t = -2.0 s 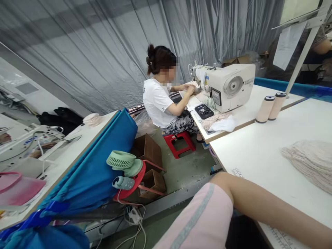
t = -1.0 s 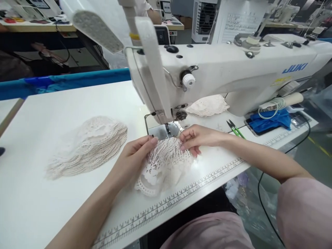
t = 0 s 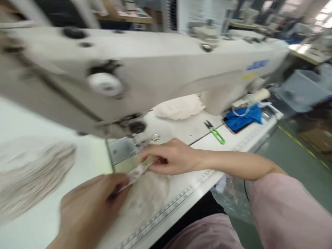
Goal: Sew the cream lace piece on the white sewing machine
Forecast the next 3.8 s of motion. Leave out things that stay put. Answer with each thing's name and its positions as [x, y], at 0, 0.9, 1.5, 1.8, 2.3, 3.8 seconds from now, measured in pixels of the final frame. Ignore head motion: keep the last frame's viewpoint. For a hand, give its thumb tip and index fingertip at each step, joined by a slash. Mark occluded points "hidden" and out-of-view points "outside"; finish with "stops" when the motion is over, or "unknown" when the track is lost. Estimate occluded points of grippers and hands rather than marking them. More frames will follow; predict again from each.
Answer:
cream lace piece: [143, 194] [132, 206] [136, 216] [143, 200] [146, 180] [141, 167]
right hand: [148, 167]/[139, 162] [145, 173]/[140, 174] [147, 189]/[156, 192] [138, 171]/[143, 174] [143, 150]/[150, 151] [145, 155]/[147, 145]

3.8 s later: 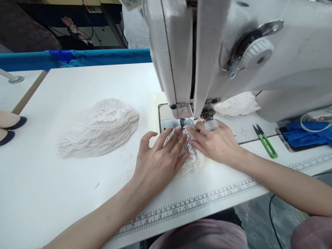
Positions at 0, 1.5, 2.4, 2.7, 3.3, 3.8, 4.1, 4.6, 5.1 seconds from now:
cream lace piece: [186, 149] [184, 134] [182, 140] [182, 137] [181, 131] [181, 128] [178, 124] [179, 122] [176, 119]
left hand: [187, 150]/[189, 136] [187, 141]/[174, 152] [180, 160]/[190, 151] [179, 154]/[191, 145] [180, 149]/[189, 139] [179, 151]/[188, 142] [179, 147]/[187, 137] [179, 148]/[185, 139] [180, 142]/[184, 132]
right hand: [190, 139]/[191, 131] [197, 131]/[190, 131] [194, 150]/[193, 155] [194, 144]/[192, 149] [195, 136]/[190, 140] [195, 138]/[190, 141] [194, 136]/[188, 137] [191, 141]/[189, 135] [190, 137]/[188, 131]

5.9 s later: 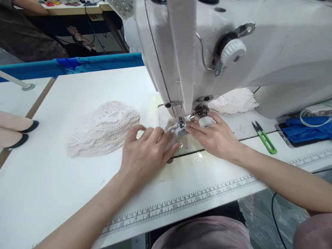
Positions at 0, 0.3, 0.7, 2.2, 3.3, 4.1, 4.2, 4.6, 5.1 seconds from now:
cream lace piece: [172, 124] [184, 147] [187, 145] [185, 137] [184, 134] [181, 126] [181, 126] [181, 123] [177, 120]
left hand: [177, 142]/[172, 133] [174, 141]/[183, 133] [182, 148]/[187, 137] [179, 148]/[185, 139] [176, 143]/[183, 134] [180, 144]/[185, 135] [180, 147]/[185, 137] [179, 144]/[184, 134] [179, 141]/[182, 130]
right hand: [196, 130]/[187, 130] [197, 138]/[183, 138] [197, 134]/[190, 135] [194, 144]/[186, 137] [195, 139]/[186, 139] [193, 139]/[186, 137] [194, 139]/[186, 138] [197, 135]/[186, 133] [195, 133]/[186, 131]

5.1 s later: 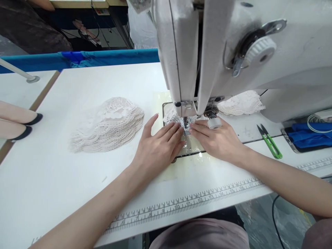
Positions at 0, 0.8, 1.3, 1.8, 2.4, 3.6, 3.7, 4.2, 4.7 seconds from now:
cream lace piece: [183, 119] [175, 113] [161, 165] [180, 161] [179, 155] [178, 169] [178, 169] [177, 172] [177, 173]
left hand: [184, 140]/[186, 130] [182, 139]/[182, 124] [173, 144]/[167, 139] [179, 138]/[175, 146] [177, 137]/[171, 145] [174, 151]/[179, 155] [172, 151]/[179, 155] [179, 152]/[181, 155] [179, 156]/[184, 158]
right hand: [200, 133]/[191, 131] [208, 126]/[197, 126] [201, 137]/[194, 134] [192, 156]/[192, 156] [195, 155]/[189, 140] [197, 149]/[188, 148] [197, 149]/[189, 150] [196, 152]/[189, 155] [197, 155]/[192, 158]

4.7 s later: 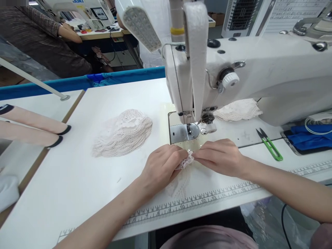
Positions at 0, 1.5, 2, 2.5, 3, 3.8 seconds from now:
cream lace piece: [182, 173] [184, 152] [185, 150] [185, 148] [182, 142] [189, 135]
left hand: [183, 158]/[188, 159] [188, 151]/[194, 142] [189, 147]/[193, 140] [188, 146]/[193, 139] [193, 161]/[190, 149] [189, 137]/[189, 142]
right hand: [198, 157]/[194, 159] [203, 141]/[196, 140] [203, 140]/[198, 139] [204, 139]/[197, 138] [201, 140]/[193, 139] [196, 132]/[194, 133]

